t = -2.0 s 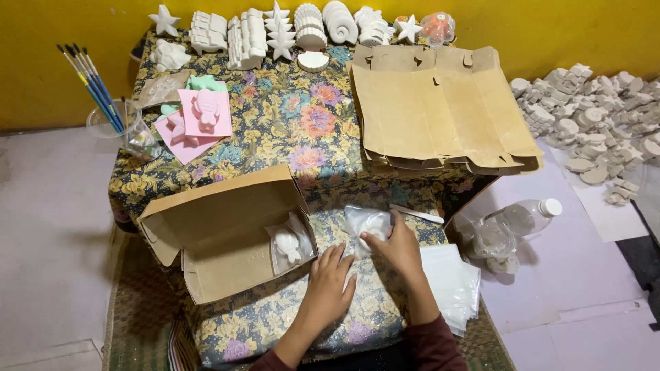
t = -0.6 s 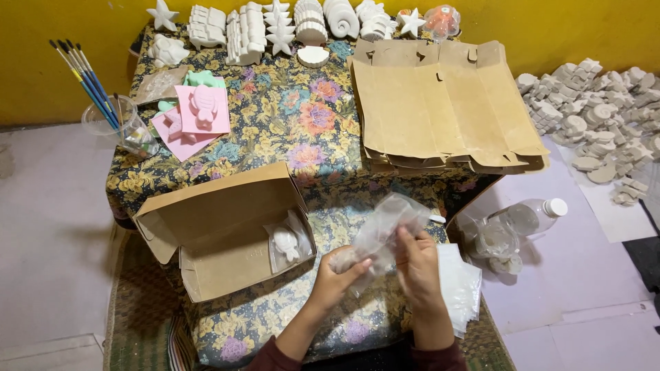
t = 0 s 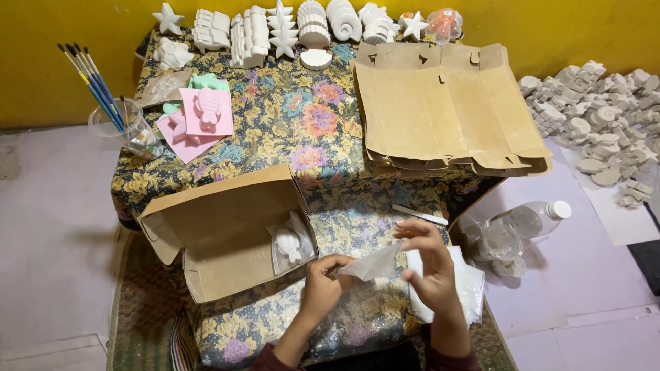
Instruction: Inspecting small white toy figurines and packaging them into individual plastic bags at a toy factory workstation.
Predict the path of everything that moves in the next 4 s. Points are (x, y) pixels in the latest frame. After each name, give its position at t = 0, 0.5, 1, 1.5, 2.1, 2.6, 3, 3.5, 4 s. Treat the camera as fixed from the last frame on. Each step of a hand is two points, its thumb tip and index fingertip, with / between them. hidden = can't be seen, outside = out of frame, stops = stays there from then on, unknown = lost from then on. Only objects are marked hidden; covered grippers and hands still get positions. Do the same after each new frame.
clear plastic bag with white spiral shell figurine: (366, 267) (363, 267) (376, 257) (374, 268) (365, 263) (359, 276) (365, 265) (354, 253) (355, 249)
left hand: (361, 271)/(359, 262) (363, 269)/(358, 260) (379, 262)/(382, 247) (369, 269)/(352, 263) (352, 259)/(347, 239) (336, 286)/(348, 261) (330, 264)/(335, 252) (336, 255)/(333, 255) (332, 248)/(329, 245)
right hand: (399, 274)/(398, 249) (384, 263)/(390, 261) (385, 272)/(388, 267) (389, 270)/(415, 274) (392, 260)/(387, 253) (371, 281)/(360, 264) (383, 266)/(375, 254) (377, 253)/(371, 254) (381, 249)/(380, 246)

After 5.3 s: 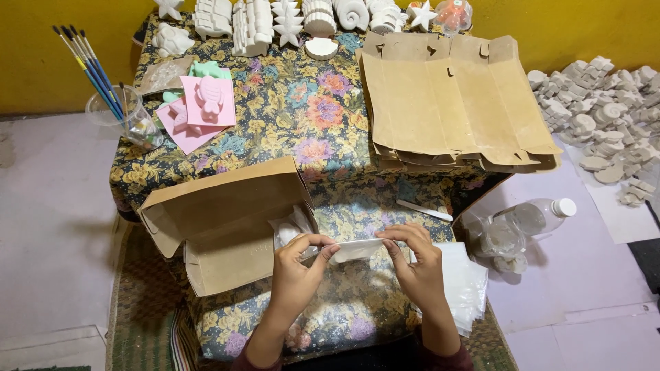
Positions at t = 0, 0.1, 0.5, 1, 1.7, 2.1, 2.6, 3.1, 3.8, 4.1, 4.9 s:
left hand: (337, 250)/(334, 246) (336, 246)/(331, 236) (328, 242)/(320, 225) (352, 258)/(334, 228) (334, 244)/(336, 233) (346, 263)/(356, 244) (354, 266)/(359, 241) (334, 259)/(354, 231) (335, 243)/(340, 229) (350, 263)/(357, 242) (336, 246)/(342, 236)
right hand: (380, 245)/(380, 236) (380, 244)/(379, 239) (383, 246)/(373, 238) (376, 252)/(373, 244) (379, 243)/(375, 236) (382, 240)/(385, 227) (385, 239)/(391, 221) (383, 241)/(386, 219) (374, 246)/(373, 246) (376, 241)/(378, 227) (371, 250)/(370, 245)

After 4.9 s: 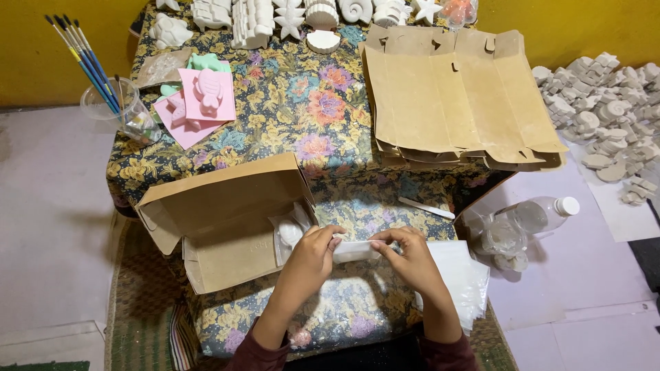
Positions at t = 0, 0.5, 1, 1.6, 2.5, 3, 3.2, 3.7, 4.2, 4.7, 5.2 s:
clear plastic bag with white spiral shell figurine: (355, 250) (362, 249) (354, 254) (353, 254) (276, 243) (269, 243) (269, 242) (269, 241) (274, 241) (272, 245) (272, 245)
open brown cardboard box: (229, 224) (229, 224) (229, 224) (229, 224) (229, 224) (229, 224) (229, 224) (229, 224) (235, 221) (231, 224) (247, 232)
left hand: (337, 241)/(343, 232) (349, 259)/(352, 243) (341, 252)/(351, 243) (347, 264)/(350, 240) (271, 250)/(274, 241) (262, 242)/(257, 244) (267, 244)/(260, 237) (278, 251)/(248, 219) (289, 250)/(261, 225) (251, 260)/(244, 240) (219, 277)/(209, 257)
right hand: (372, 246)/(371, 241) (377, 240)/(378, 229) (363, 255)/(366, 252) (367, 257)/(358, 247) (290, 254)/(287, 243) (279, 249)/(288, 220) (280, 247)/(290, 221) (303, 229)/(300, 208) (313, 230)/(323, 221) (321, 230)/(324, 214) (330, 213)/(335, 192)

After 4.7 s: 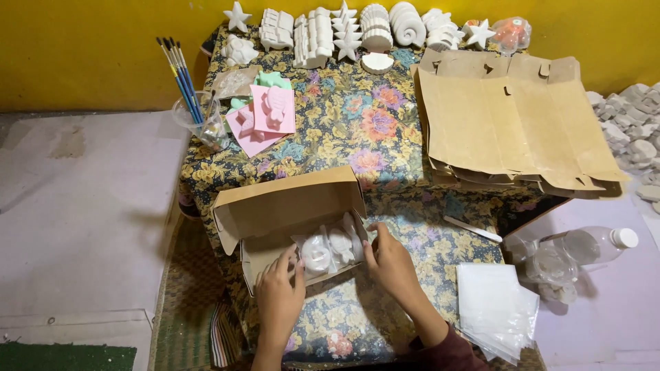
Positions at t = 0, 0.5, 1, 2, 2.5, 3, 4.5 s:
open brown cardboard box: (291, 231) (306, 241) (356, 211) stops
white seahorse-like figurine: hidden hidden hidden hidden (333, 54) (451, 214) (428, 251)
left hand: (298, 267)/(292, 248) (270, 280)/(262, 261) (280, 287)/(277, 282) (332, 308)/(330, 301) (325, 274)/(331, 265) (353, 279)/(357, 264) (435, 266)/(419, 236)
right hand: (367, 244)/(370, 229) (377, 228)/(381, 208) (396, 261)/(396, 240) (322, 80)/(309, 59) (329, 72)/(331, 67) (459, 225)/(457, 208) (479, 246)/(481, 228)

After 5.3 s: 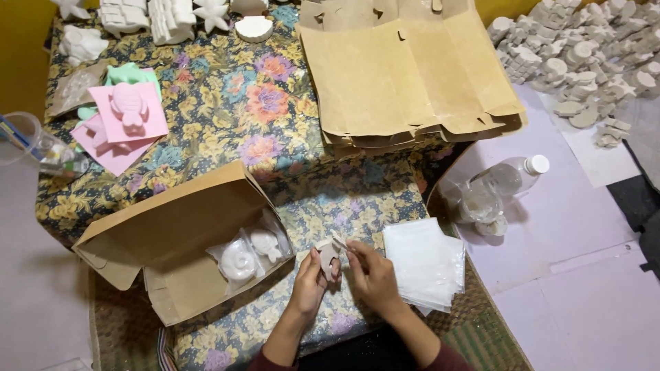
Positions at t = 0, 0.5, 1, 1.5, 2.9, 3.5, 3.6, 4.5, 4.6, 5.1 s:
thin white scraping tool: (343, 245) (327, 254) (324, 256) (323, 258) (320, 262) (325, 263) (324, 260) (316, 274) (318, 269) (327, 251)
left hand: (312, 248)/(340, 257) (313, 253)/(335, 260) (313, 252)/(334, 265) (316, 253)/(336, 268) (308, 250)/(329, 266) (302, 250)/(327, 266) (303, 253)/(328, 263) (306, 253)/(327, 241) (307, 254)/(330, 249) (310, 256)/(331, 254)
right hand: (348, 255)/(348, 242) (340, 261)/(337, 252) (341, 262)/(337, 250) (342, 264)/(337, 256) (340, 266)/(335, 256) (341, 260)/(338, 252) (342, 260)/(338, 249) (336, 275)/(329, 266) (336, 269)/(332, 262) (344, 255)/(340, 248)

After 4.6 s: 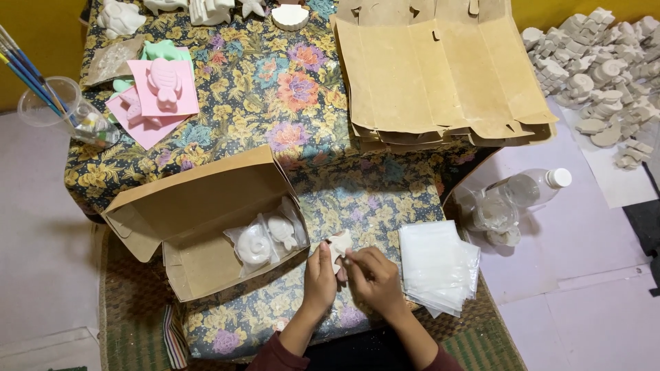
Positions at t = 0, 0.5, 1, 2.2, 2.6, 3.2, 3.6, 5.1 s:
thin white scraping tool: (345, 257) (355, 239) (376, 249) (366, 251) (348, 257) (361, 241) (357, 243) (345, 252)
left hand: (324, 245)/(346, 242) (327, 246)/(346, 247) (333, 251)/(347, 235) (339, 247)/(336, 232) (333, 247)/(335, 234) stops
right hand: (351, 262)/(347, 255) (359, 249)/(356, 242) (354, 254)/(362, 229) (368, 260)/(367, 258) (352, 269)/(350, 260) (363, 252)/(363, 246) (358, 253)/(354, 247) (349, 262)/(343, 257)

